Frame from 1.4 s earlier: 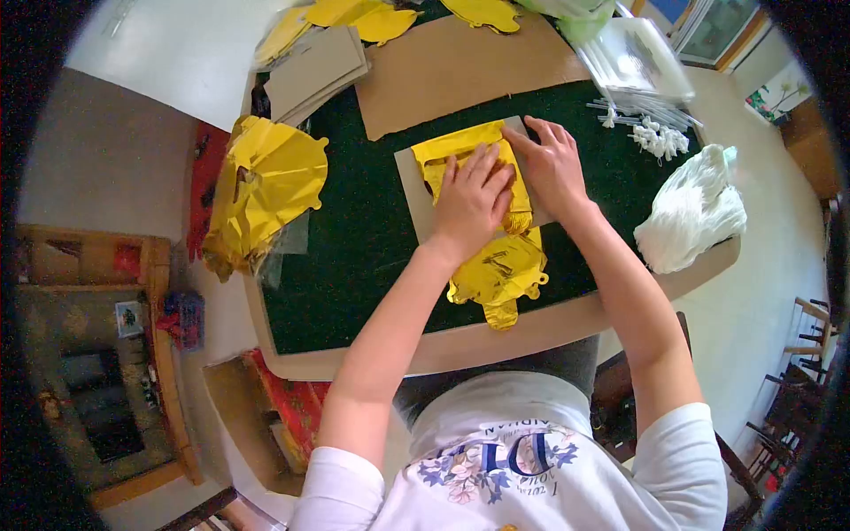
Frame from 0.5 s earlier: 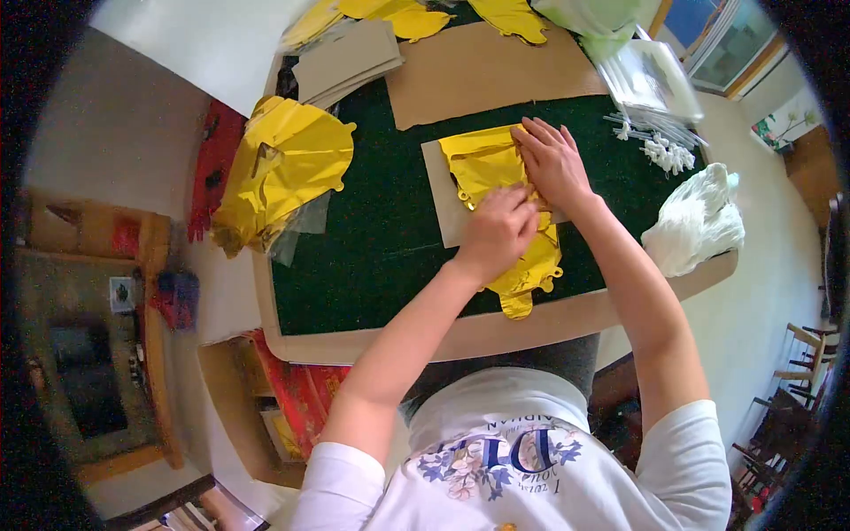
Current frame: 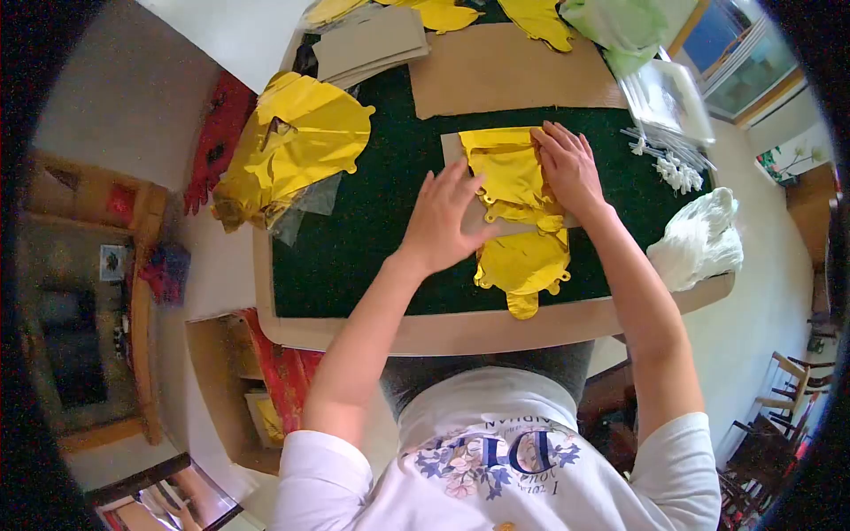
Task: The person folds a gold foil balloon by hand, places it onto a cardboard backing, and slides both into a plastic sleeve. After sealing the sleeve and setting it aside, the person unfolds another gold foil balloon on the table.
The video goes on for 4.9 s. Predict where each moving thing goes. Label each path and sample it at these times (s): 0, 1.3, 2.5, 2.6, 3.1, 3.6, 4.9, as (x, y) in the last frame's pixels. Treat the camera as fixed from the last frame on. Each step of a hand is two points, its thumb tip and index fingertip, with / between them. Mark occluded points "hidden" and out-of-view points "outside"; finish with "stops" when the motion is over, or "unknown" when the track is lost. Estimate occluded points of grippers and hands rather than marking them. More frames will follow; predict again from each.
gold foil balloon: (515, 212) (515, 206) (519, 204) (519, 195) (507, 137) (516, 160) (510, 165)
cardboard backing with hang slot: (502, 186) (502, 186) (541, 190) (566, 218) (564, 239) (532, 259) (537, 262)
left hand: (486, 223)/(481, 172) (477, 163)/(475, 141) (478, 166)/(476, 143) (478, 167)/(476, 144) (478, 168)/(477, 145) (479, 166)/(477, 143) (522, 272)/(534, 238)
right hand: (543, 149)/(537, 130) (524, 138)/(513, 122) (581, 190)/(588, 194) (613, 205)/(618, 207) (629, 242)/(626, 237) (556, 205)/(550, 195) (537, 117)/(536, 117)

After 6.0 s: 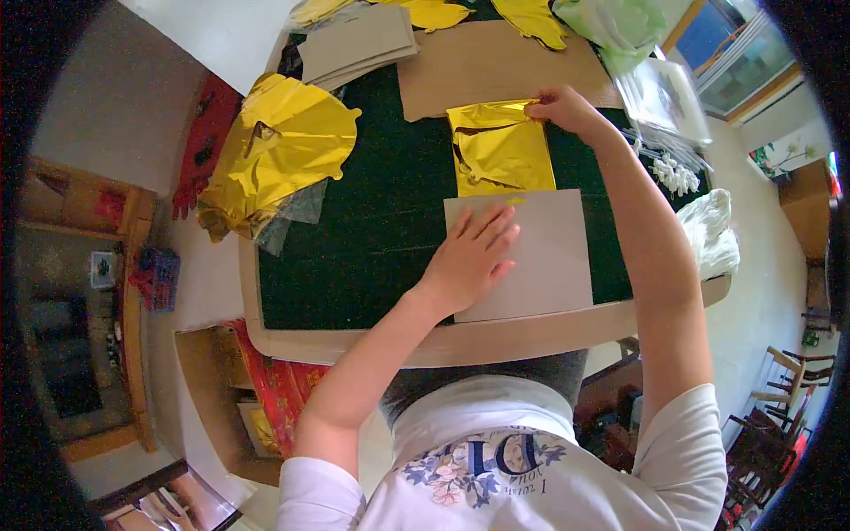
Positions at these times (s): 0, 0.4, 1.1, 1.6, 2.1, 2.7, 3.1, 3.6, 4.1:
gold foil balloon: (502, 150) (503, 150) (503, 147) (508, 147) (521, 206) (520, 237) (514, 243) stops
left hand: (505, 265)/(515, 229) (502, 269)/(508, 231) (498, 280)/(504, 236) (500, 278)/(494, 241) (498, 277)/(495, 238) (494, 271)/(504, 242) (491, 276)/(503, 240) (450, 258)/(466, 242) (505, 248)/(493, 202)
right hand: (526, 113)/(533, 114) (526, 109)/(531, 112) (528, 107)/(529, 106) (554, 119)/(555, 115) (581, 202)/(581, 192) (612, 264)/(592, 247) (523, 206)/(507, 186) (527, 219)/(510, 197) (527, 222)/(510, 199)

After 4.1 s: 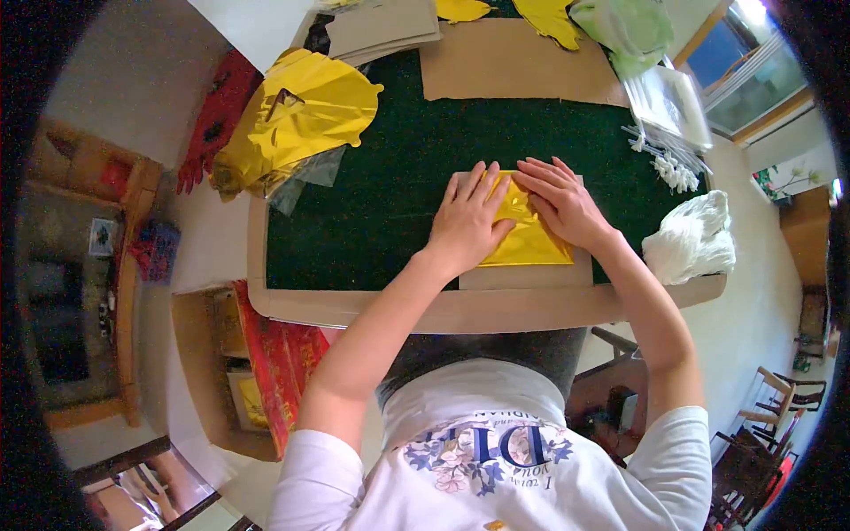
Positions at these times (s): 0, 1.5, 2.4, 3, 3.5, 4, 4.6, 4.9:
cardboard backing with hang slot: (523, 236) (523, 236) (523, 236) (523, 236) (523, 236) (523, 236) (525, 234) (550, 243)
right hand: (534, 198)/(519, 174) (546, 177)/(543, 168) (553, 203)/(547, 175) (566, 178)/(568, 163) (559, 172)/(563, 162) (544, 245)/(547, 243) (586, 227)/(596, 228) (597, 237)/(605, 225)

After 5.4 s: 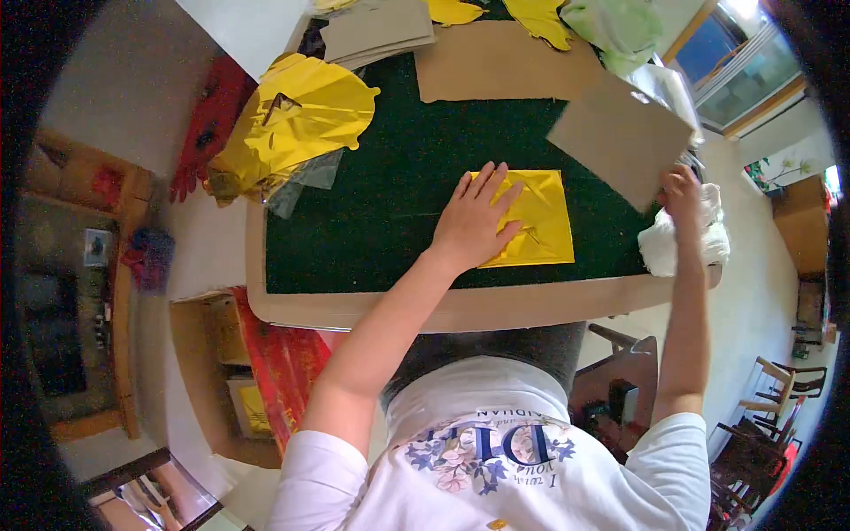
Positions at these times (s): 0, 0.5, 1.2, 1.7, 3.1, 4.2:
gold foil balloon: (523, 219) (521, 222) (503, 234) stops
cardboard backing with hang slot: (620, 139) (520, 176) (506, 227) stops
left hand: (519, 224)/(517, 184) (486, 203)/(487, 168) (460, 248)/(455, 199) (473, 229)/(469, 190) (425, 218)/(423, 193) (463, 202)/(466, 189)
right hand: (662, 173)/(663, 169) (576, 190)/(576, 192) (568, 227)/(573, 221) (523, 212)/(519, 180) (633, 170)/(633, 165) (549, 190)/(552, 182)

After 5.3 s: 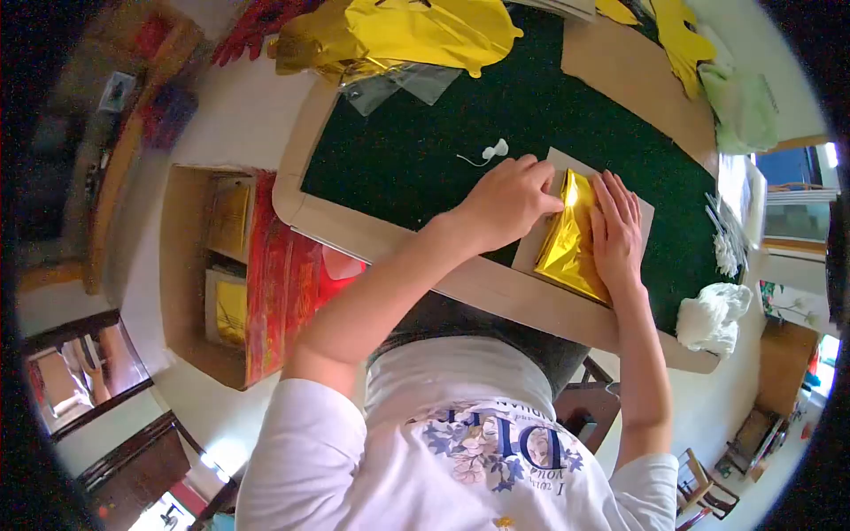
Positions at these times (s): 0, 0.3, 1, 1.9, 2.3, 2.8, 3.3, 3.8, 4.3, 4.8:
left hand: (540, 210)/(552, 208) (547, 209)/(546, 203) (532, 266)/(541, 247) (551, 214)/(546, 210) (553, 215)/(550, 211) (559, 217)/(561, 206) (557, 222)/(560, 212) (549, 231)/(552, 221) stops

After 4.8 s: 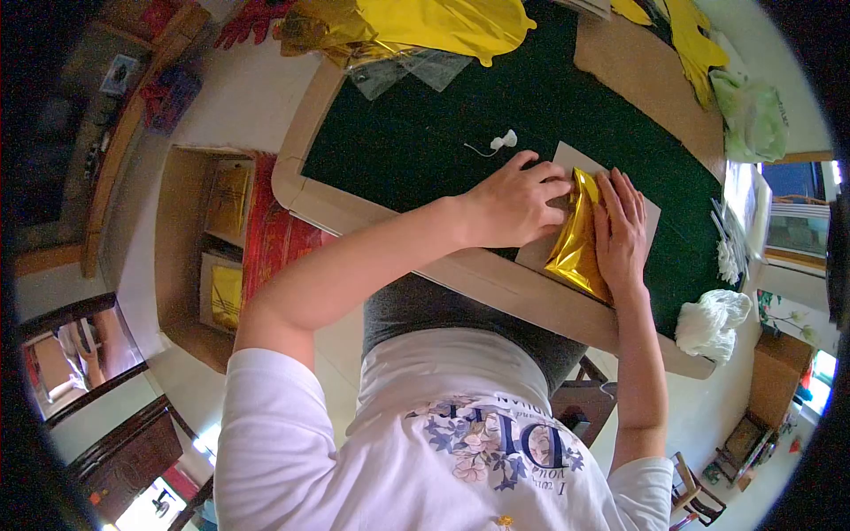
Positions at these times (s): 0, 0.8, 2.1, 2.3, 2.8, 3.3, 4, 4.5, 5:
left hand: (550, 231)/(552, 219) (550, 231)/(556, 218) (567, 182)/(559, 177) (567, 170)/(560, 170) (556, 220)/(551, 204) (566, 191)/(563, 173) (571, 199)/(582, 165) (550, 289)/(563, 252) (538, 306)/(553, 275)
right hand: (601, 204)/(603, 175) (582, 216)/(604, 175) unknown

